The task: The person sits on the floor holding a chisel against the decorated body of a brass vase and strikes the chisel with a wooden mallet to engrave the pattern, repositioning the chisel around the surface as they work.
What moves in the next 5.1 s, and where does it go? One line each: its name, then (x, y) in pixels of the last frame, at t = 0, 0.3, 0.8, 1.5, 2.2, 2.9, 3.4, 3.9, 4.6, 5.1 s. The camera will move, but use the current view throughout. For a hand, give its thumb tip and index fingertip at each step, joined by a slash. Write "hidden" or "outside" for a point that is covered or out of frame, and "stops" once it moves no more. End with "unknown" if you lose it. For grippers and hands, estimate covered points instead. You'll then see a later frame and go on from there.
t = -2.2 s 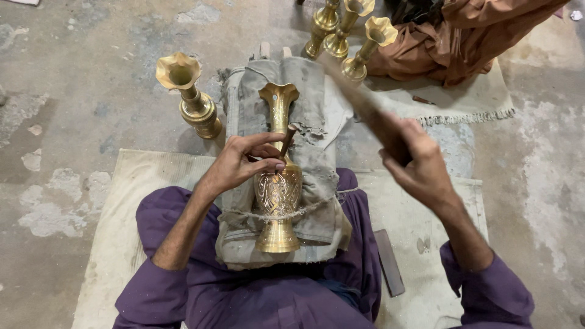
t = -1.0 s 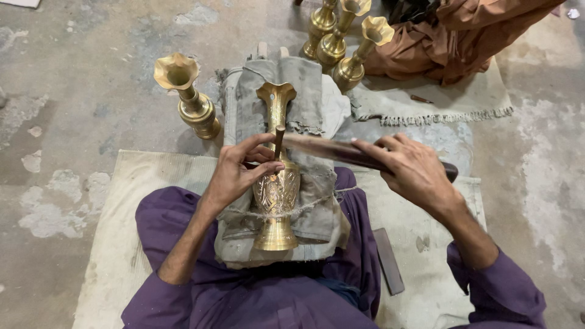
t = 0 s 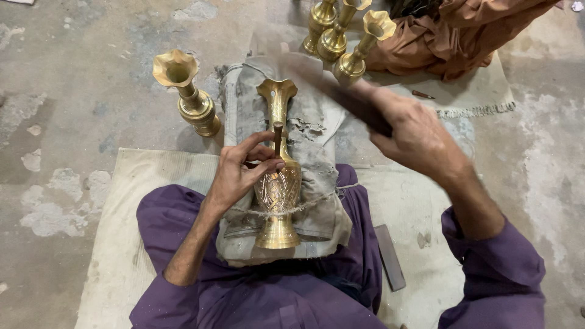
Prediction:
wooden mallet stick: (342, 95) (352, 123) (348, 121) (340, 77) (345, 111) (351, 116) (323, 87) (328, 97) (327, 104) (338, 94)
small metal chisel: (278, 143) (278, 143) (279, 143) (280, 143) (281, 142) (264, 137) (261, 138) (266, 135) (281, 136) (280, 134)
left hand: (279, 163)/(275, 136) (279, 164)/(276, 135) (279, 165)/(277, 136) (279, 165)/(279, 135) (278, 162)/(279, 135) (274, 160)/(263, 135) (274, 158)/(260, 134) (275, 158)/(264, 133) (279, 159)/(279, 129) (279, 159)/(278, 129)
right hand: (373, 128)/(355, 86) (380, 131)/(353, 93) (372, 133)/(352, 93) (375, 134)/(356, 94) (382, 137)/(363, 101) (370, 135)/(353, 100) (354, 92)/(320, 67) (359, 103)/(323, 77) (357, 130)/(345, 94) (373, 125)/(357, 88)

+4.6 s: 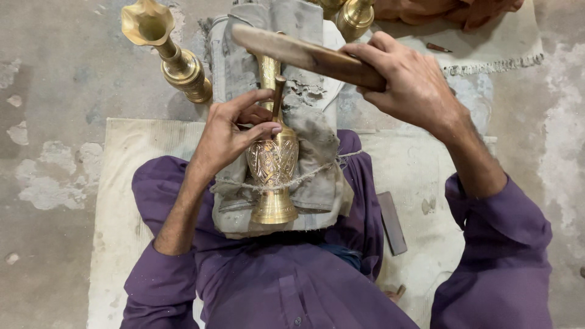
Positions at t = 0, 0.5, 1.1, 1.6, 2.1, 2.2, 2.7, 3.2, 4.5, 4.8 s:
wooden mallet stick: (327, 62) (340, 50) (344, 44) (356, 73) (356, 81) (346, 54) (351, 78) (349, 123) (363, 109) (363, 98)
small metal chisel: (277, 101) (275, 99) (274, 99) (274, 100) (276, 100) (276, 99) (261, 95) (279, 115) (287, 118) (288, 116)
left hand: (275, 127)/(274, 93) (275, 127)/(273, 92) (276, 126)/(272, 94) (275, 126)/(272, 92) (275, 124)/(274, 93) (275, 125)/(274, 93) (268, 118)/(264, 86) (275, 136)/(278, 104) (278, 139)/(285, 109) (276, 137)/(285, 107)
right hand: (361, 92)/(348, 49) (380, 85)/(362, 41) (379, 87)/(363, 38) (387, 89)/(364, 50) (389, 99)/(363, 63) (384, 96)/(367, 57) (373, 119)/(363, 85) (327, 181)/(331, 162) (382, 124)/(377, 98) (378, 125)/(381, 99)

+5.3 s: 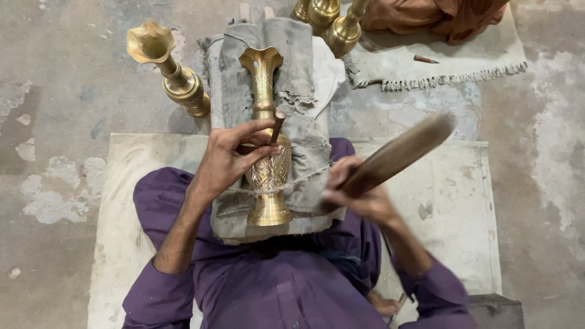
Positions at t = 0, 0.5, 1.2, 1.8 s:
wooden mallet stick: (388, 161) (349, 96) (345, 88) (352, 107)
right hand: (330, 198)/(342, 184) (355, 152)/(365, 115) (372, 128)/(373, 84) (372, 137)/(363, 98)

